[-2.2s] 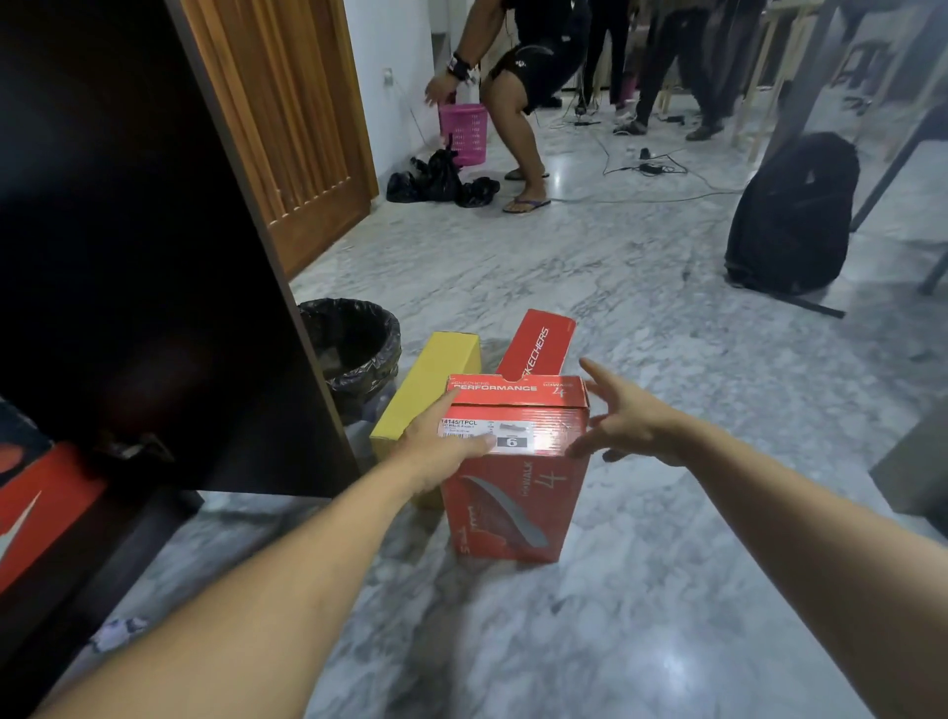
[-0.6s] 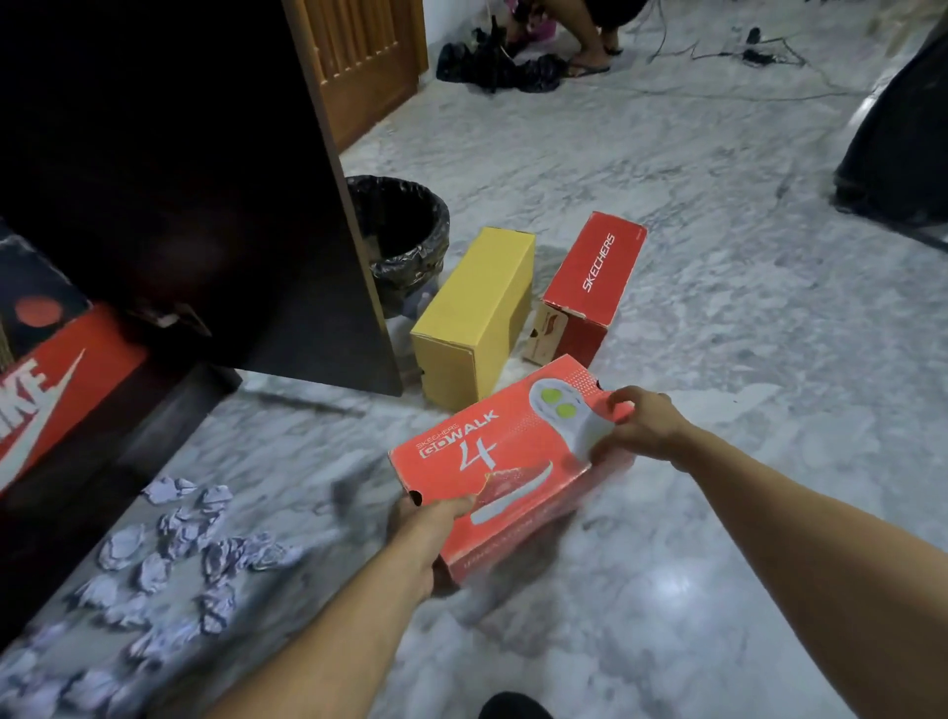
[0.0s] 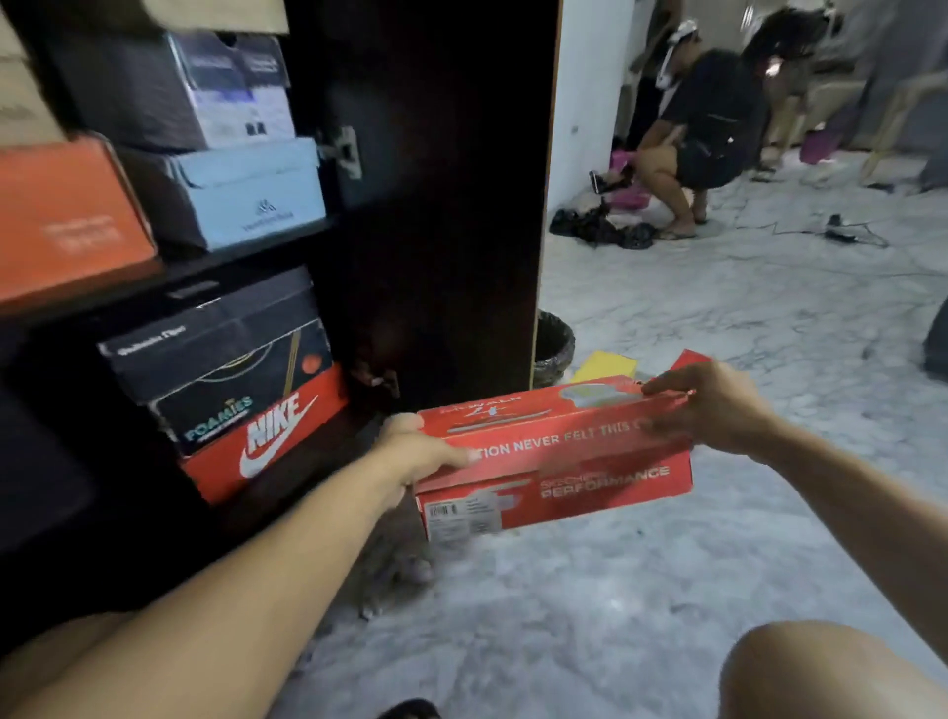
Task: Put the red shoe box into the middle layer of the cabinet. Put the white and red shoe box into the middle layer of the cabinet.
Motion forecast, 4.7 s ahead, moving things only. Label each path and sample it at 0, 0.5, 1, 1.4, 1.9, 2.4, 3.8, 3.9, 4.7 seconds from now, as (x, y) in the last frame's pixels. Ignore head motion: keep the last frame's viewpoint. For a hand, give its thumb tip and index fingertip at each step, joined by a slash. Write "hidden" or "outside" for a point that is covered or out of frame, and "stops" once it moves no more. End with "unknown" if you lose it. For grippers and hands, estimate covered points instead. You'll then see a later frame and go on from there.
red Skechers Performance shoe box: (551, 460) (287, 234) outside outside outside outside hidden hidden hidden
white and red Skechers shoe box: (687, 360) (687, 360) (687, 360) (687, 360) (687, 360) (687, 360) (687, 360) (687, 360) (707, 393)
left hand: (485, 453)/(444, 426) (210, 240)/(140, 192) outside outside outside outside (625, 387)/(598, 364) (643, 416)/(621, 389) (669, 428)/(640, 423)
right hand: (643, 427)/(644, 393) (468, 228)/(476, 177) outside outside outside outside (687, 376)/(679, 354) (697, 406)/(689, 391) (728, 437)/(732, 456)

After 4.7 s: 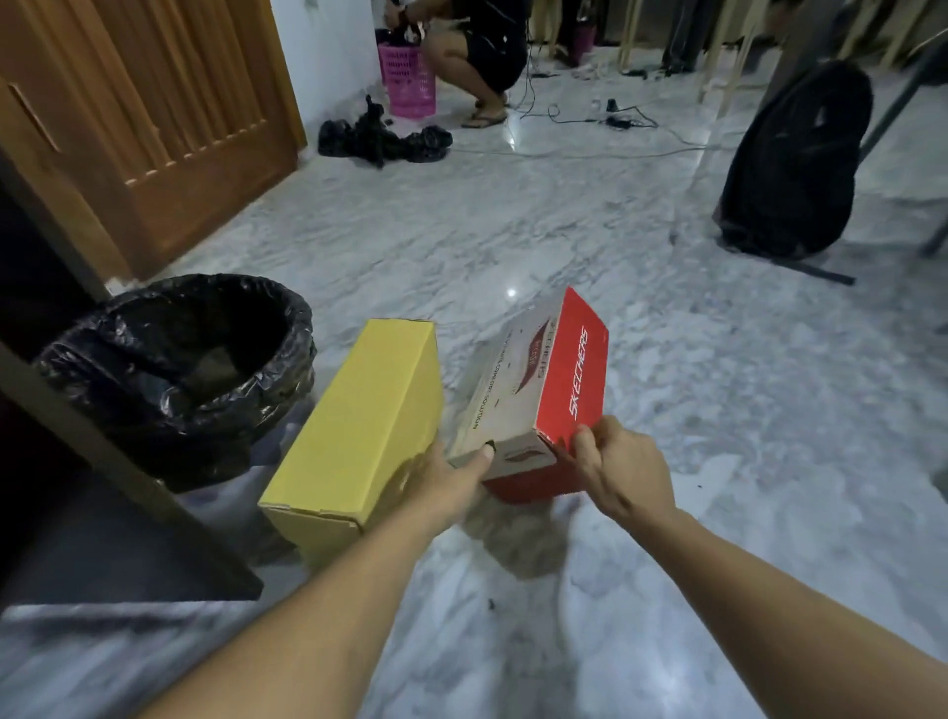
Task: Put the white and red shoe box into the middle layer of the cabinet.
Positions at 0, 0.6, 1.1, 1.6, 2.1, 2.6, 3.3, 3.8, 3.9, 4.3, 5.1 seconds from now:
white and red Skechers shoe box: (536, 394) (581, 449) (575, 491) (618, 522) (739, 530) hidden hidden hidden hidden hidden hidden
left hand: (493, 442)/(452, 434) (555, 520)/(548, 527) (496, 482)/(473, 444) (542, 519)/(526, 486) (564, 548)/(441, 396) unknown
right hand: (581, 424)/(591, 446) (599, 448)/(644, 444) (635, 578)/(630, 494) (720, 558)/(737, 480) outside unknown

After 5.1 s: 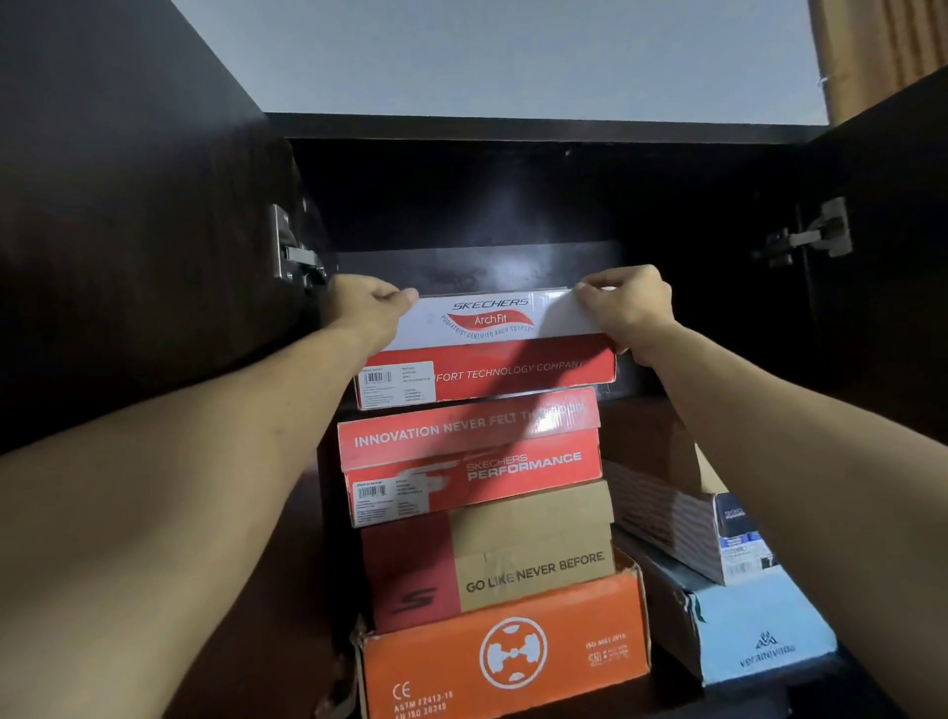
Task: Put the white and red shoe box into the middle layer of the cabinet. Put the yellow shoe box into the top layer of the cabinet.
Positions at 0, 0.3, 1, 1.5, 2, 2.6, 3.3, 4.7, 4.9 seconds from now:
left hand: (414, 287)/(405, 296) (401, 328)/(397, 295) (751, 499)/(718, 470) unknown
right hand: (580, 281)/(577, 282) (576, 306)/(570, 285) (830, 447)/(819, 415) unknown

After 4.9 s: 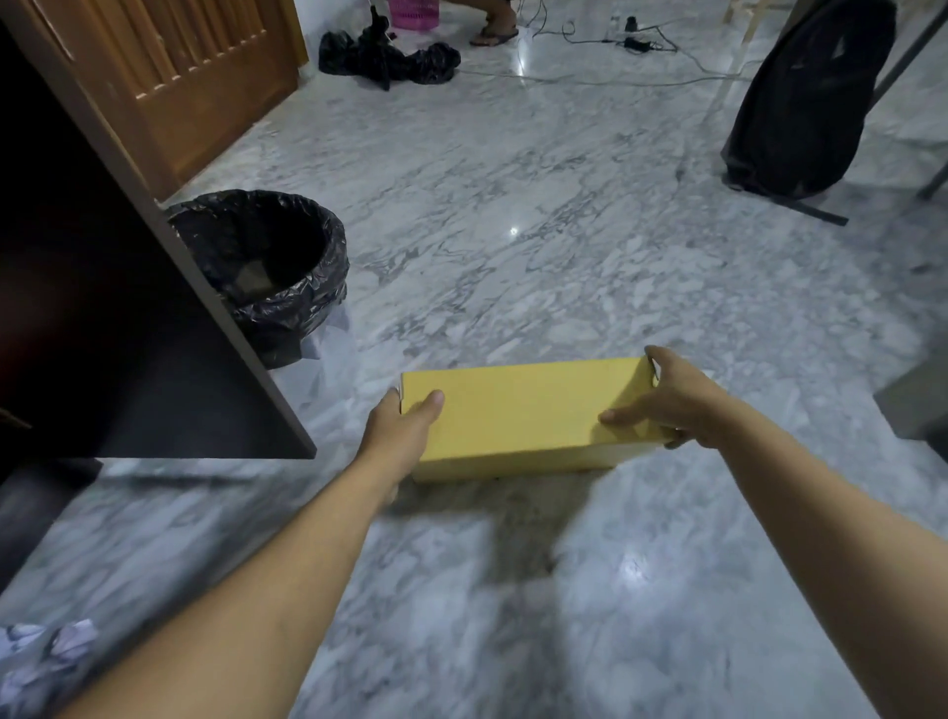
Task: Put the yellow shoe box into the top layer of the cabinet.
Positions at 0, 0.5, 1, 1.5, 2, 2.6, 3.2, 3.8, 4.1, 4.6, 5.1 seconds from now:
yellow shoe box: (530, 418) (535, 509) (517, 511) (485, 566) hidden hidden hidden hidden hidden hidden hidden
left hand: (443, 391)/(410, 388) (435, 493)/(432, 472) (461, 563)/(408, 470) (329, 619)/(247, 393) unknown
right hand: (601, 418)/(643, 349) (617, 526)/(634, 445) (607, 566)/(629, 441) (683, 629)/(694, 367) unknown

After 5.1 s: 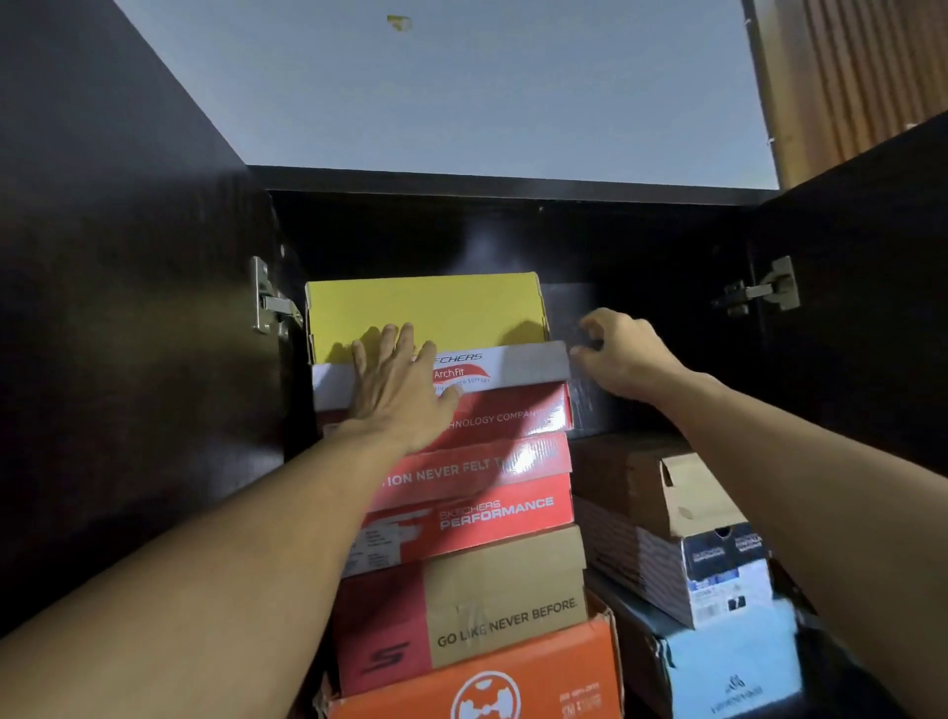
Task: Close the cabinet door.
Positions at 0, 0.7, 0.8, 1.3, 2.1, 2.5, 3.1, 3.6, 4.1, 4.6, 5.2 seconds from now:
dark wooden cabinet door: (874, 356) (874, 356) (874, 356) outside outside (785, 657) (724, 646) (708, 650) outside stops
dark wooden cabinet door: (118, 311) (118, 311) (118, 311) (118, 311) (118, 311) (118, 311) (118, 311) (118, 311) (118, 311) (118, 311) (243, 685)
left hand: (458, 381)/(430, 340) outside/(919, 547) outside outside outside outside outside/(630, 649) outside/(605, 624) outside/(609, 659) outside outside
right hand: (573, 347)/(582, 321) outside outside outside outside (735, 559)/(737, 455) (648, 572)/(645, 467) (637, 562)/(623, 472) (625, 600)/(627, 507) (515, 627)/(541, 496) unknown

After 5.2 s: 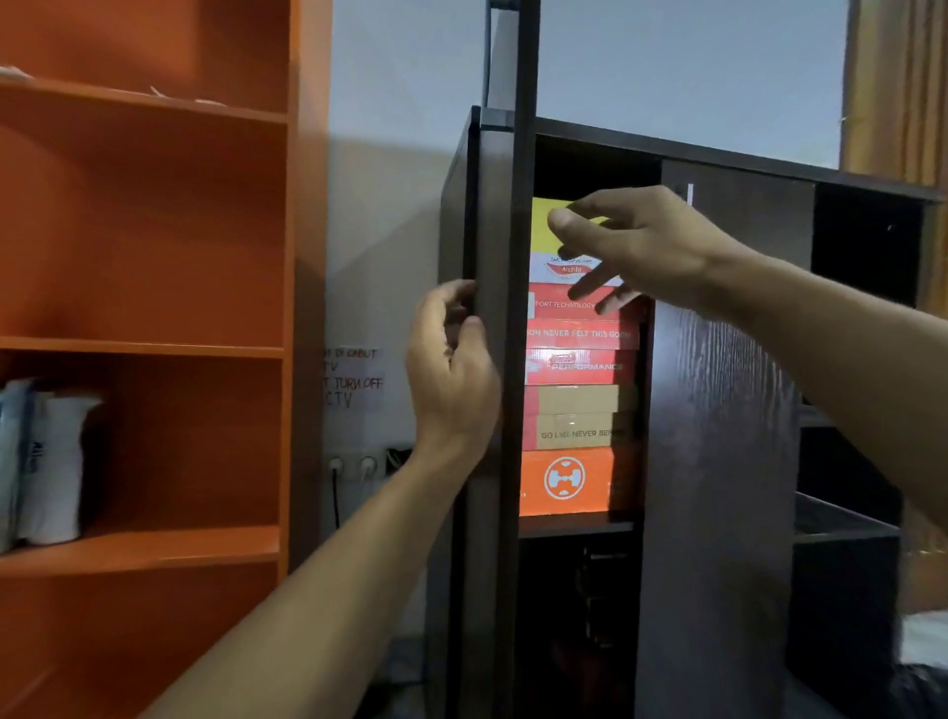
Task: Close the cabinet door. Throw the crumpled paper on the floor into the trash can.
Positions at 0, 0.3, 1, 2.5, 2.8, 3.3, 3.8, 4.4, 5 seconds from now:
dark wooden cabinet door: (501, 385) (507, 384) (585, 400) (537, 400) (526, 412) (669, 643) stops
trash can with black liner: (940, 684) (940, 684) (940, 684) (940, 684) (940, 684) (940, 684) (940, 684) outside outside
left hand: (470, 315)/(470, 284) (507, 327)/(496, 306) (636, 458)/(587, 384) (585, 487)/(579, 408) (600, 499)/(596, 424) (781, 689)/(759, 614) outside outside outside
right hand: (551, 211)/(552, 224) (511, 282)/(530, 245) (692, 452)/(704, 373) (628, 480)/(643, 403) (649, 505)/(653, 428) (853, 691)/(855, 625) outside outside outside

